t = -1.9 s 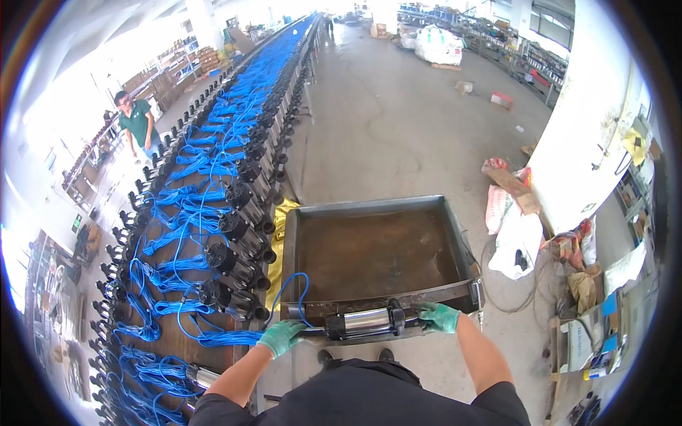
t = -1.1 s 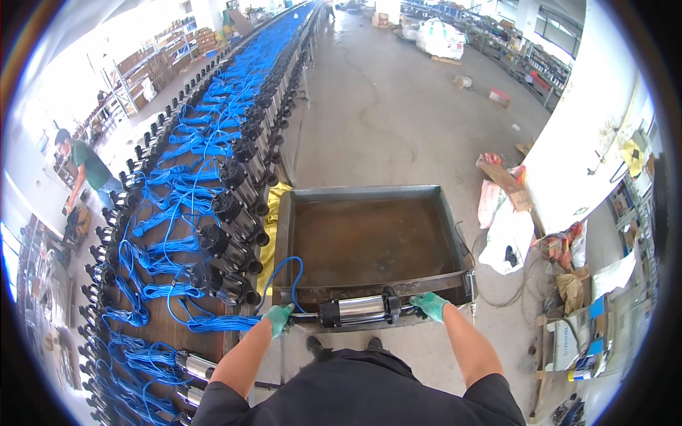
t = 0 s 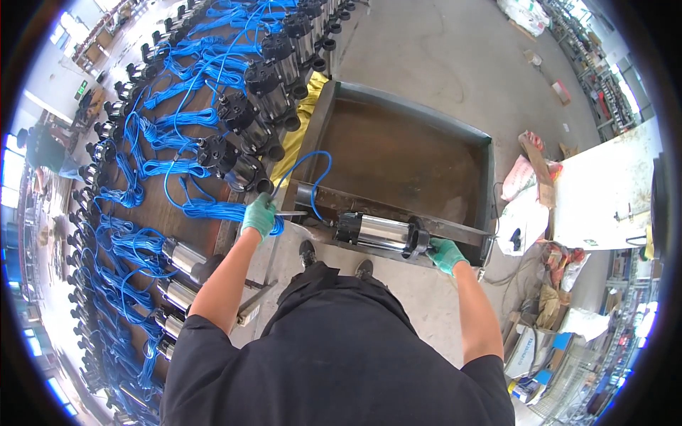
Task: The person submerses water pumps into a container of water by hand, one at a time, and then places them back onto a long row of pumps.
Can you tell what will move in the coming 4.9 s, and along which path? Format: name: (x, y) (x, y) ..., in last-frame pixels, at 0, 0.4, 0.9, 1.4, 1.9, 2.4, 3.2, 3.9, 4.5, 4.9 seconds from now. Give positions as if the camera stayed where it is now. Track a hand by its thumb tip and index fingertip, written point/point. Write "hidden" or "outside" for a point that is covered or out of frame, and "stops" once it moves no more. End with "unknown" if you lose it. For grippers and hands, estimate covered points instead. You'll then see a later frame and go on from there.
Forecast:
steel and black water pump: (382, 233) (382, 233) (382, 233) (382, 233) (413, 233) (411, 231) (363, 225) (414, 232) (387, 232) (382, 233)
coiled blue power cable: (221, 211) (221, 211) (221, 211) (221, 211) (221, 211) (221, 211) (221, 211) (221, 211) (221, 211) (219, 232)
metal tube fitting: (290, 213) (298, 192) stops
slim metal plug rod: (429, 248) (430, 249) (475, 257) hidden hidden hidden hidden hidden hidden hidden
left hand: (277, 201)/(275, 199) (289, 189)/(284, 183) (293, 191)/(291, 182) (310, 199)/(312, 202) (362, 191)/(382, 189) (371, 188)/(393, 191) (272, 193)/(284, 199) (343, 190)/(357, 197) (267, 216)/(269, 222) (243, 232)/(248, 231)
right hand: (429, 251)/(425, 246) (436, 245)/(434, 238) (481, 265)/(485, 260) (451, 243)/(458, 238) (429, 241)/(431, 233) (427, 244)/(429, 235) (398, 229)/(398, 219) (436, 242)/(437, 231) (431, 227)/(432, 213) (425, 234)/(418, 220)

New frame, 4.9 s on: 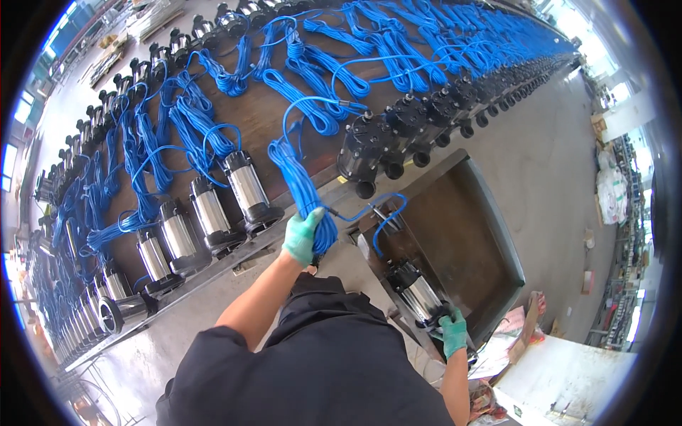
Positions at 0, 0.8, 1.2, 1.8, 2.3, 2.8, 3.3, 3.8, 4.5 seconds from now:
steel and black water pump: (418, 295) (285, 175) (281, 164) stops
steel and black water pump: (362, 154) (362, 154) (362, 154) (362, 154) (367, 150) (440, 259) (413, 285) (409, 286) (404, 277)
coiled blue power cable: (302, 192) (109, 98) (209, 86) (226, 111) stops
left hand: (323, 209)/(323, 211) (155, 106)/(145, 93) (242, 118)/(226, 119) (310, 192)/(309, 173) (368, 105)/(369, 109) (471, 234)/(453, 246) (398, 231)/(389, 235) (389, 248)/(379, 239) (384, 269)/(384, 242)
right hand: (441, 318)/(443, 304) (305, 184)/(307, 187) (320, 212)/(329, 195) (377, 245)/(376, 239) (405, 275)/(403, 268) (412, 283)/(414, 272) (439, 316)/(443, 311) (440, 316)/(444, 315) (448, 357)/(450, 353)

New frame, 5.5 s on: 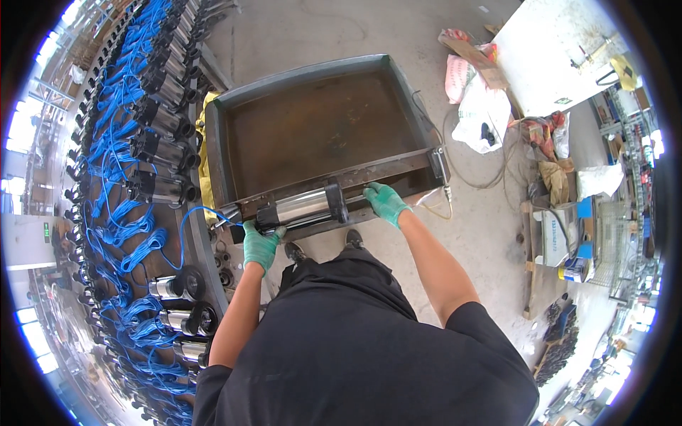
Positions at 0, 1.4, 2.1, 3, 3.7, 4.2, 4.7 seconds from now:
steel and black water pump: (303, 208) (306, 207) (311, 207) (321, 202) (300, 209) stops
metal air nozzle with hose: (441, 168) (441, 168) (441, 168) (441, 168) (441, 168) (440, 160) (400, 213)
left hand: (284, 229)/(261, 219) (289, 228)/(266, 219) (292, 227)/(267, 219) (296, 223)/(286, 222) (284, 229)/(259, 220) stops
right hand: (365, 189)/(363, 189) (363, 185)/(369, 193) (375, 191)/(373, 189) (376, 202)/(374, 184) (376, 205)/(377, 186) (429, 159)/(443, 156) (386, 186)/(381, 188)

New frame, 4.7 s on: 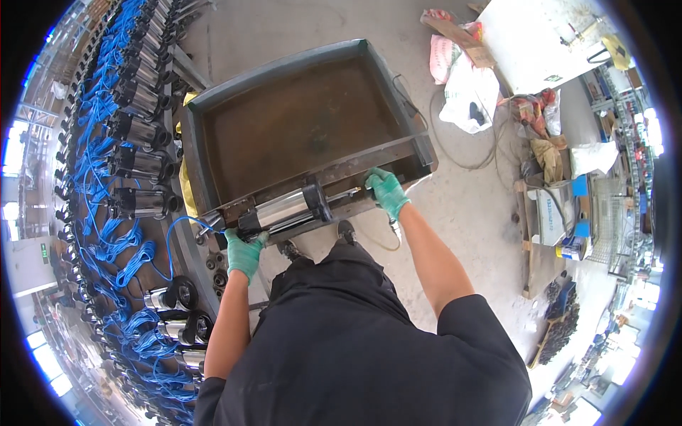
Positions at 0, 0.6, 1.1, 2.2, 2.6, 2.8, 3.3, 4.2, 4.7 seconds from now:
steel and black water pump: (283, 210) (283, 211) (284, 211) (294, 209) stops
metal air nozzle with hose: (386, 208) (371, 207) (382, 205) (420, 157) stops
metal tube fitting: (210, 226) (210, 226) (210, 226) (210, 226) (210, 226) (210, 227) (214, 227) (225, 237) (229, 235)
left hand: (267, 233)/(243, 225) (263, 237)/(243, 227) (268, 236)/(244, 225) (230, 242)/(224, 238) (202, 225)/(199, 215) (205, 235)/(204, 228) (218, 233)/(218, 229) (222, 237)/(222, 233) (225, 230)/(229, 231)
right hand: (370, 178)/(365, 181) (363, 179)/(358, 183) (371, 184)/(367, 183) (348, 145)/(352, 130) (302, 173)/(306, 164) (305, 171)/(309, 163) stops

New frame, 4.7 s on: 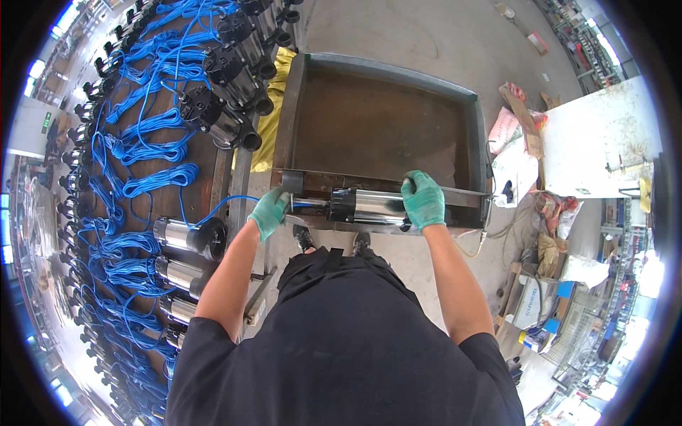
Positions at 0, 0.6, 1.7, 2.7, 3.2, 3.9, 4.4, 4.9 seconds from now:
left hand: (289, 192)/(292, 196) (298, 207)/(297, 191) (296, 199)/(304, 195) (303, 197)/(291, 202) (302, 205)/(299, 203) (298, 193)/(288, 208) (295, 204)/(294, 190) (273, 211)/(261, 186)
right hand: (409, 179)/(410, 176) (409, 180)/(410, 177) (409, 180)/(409, 177) (408, 181)/(408, 177) (407, 180)/(408, 178) (407, 180)/(407, 177) (405, 180)/(406, 178) (471, 205)/(477, 204)

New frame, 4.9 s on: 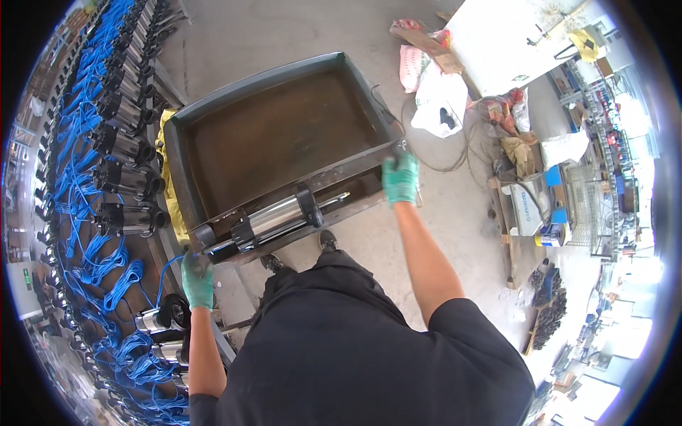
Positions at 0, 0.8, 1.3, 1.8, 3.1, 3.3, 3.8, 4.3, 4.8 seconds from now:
steel and black water pump: (277, 219) (277, 219) (282, 222) (281, 223) (280, 218) (280, 218) (280, 218) (280, 218) (286, 194)
metal air nozzle with hose: (407, 162) (225, 240) (208, 270) (206, 268) (295, 238) (425, 213) (409, 164) (399, 163) hidden
metal tube fitting: (218, 247) (218, 247) (218, 247) (218, 247) (218, 247) (218, 247) (218, 247) (218, 247) (214, 214)
left hand: (213, 264)/(193, 249) (197, 223)/(202, 209) (193, 246)/(203, 252) (201, 241)/(209, 247) (259, 210)/(270, 209) (274, 228)/(283, 225) (233, 256)/(236, 251) (180, 262)/(174, 254) (173, 271)/(172, 270)
right hand: (388, 161)/(396, 156) (251, 264)/(244, 247) (296, 196)/(297, 190) (297, 194)/(297, 190) (318, 258)/(317, 245) (435, 222)/(435, 215) (422, 180)/(423, 175) (350, 183)/(350, 169) (346, 160)/(341, 160)

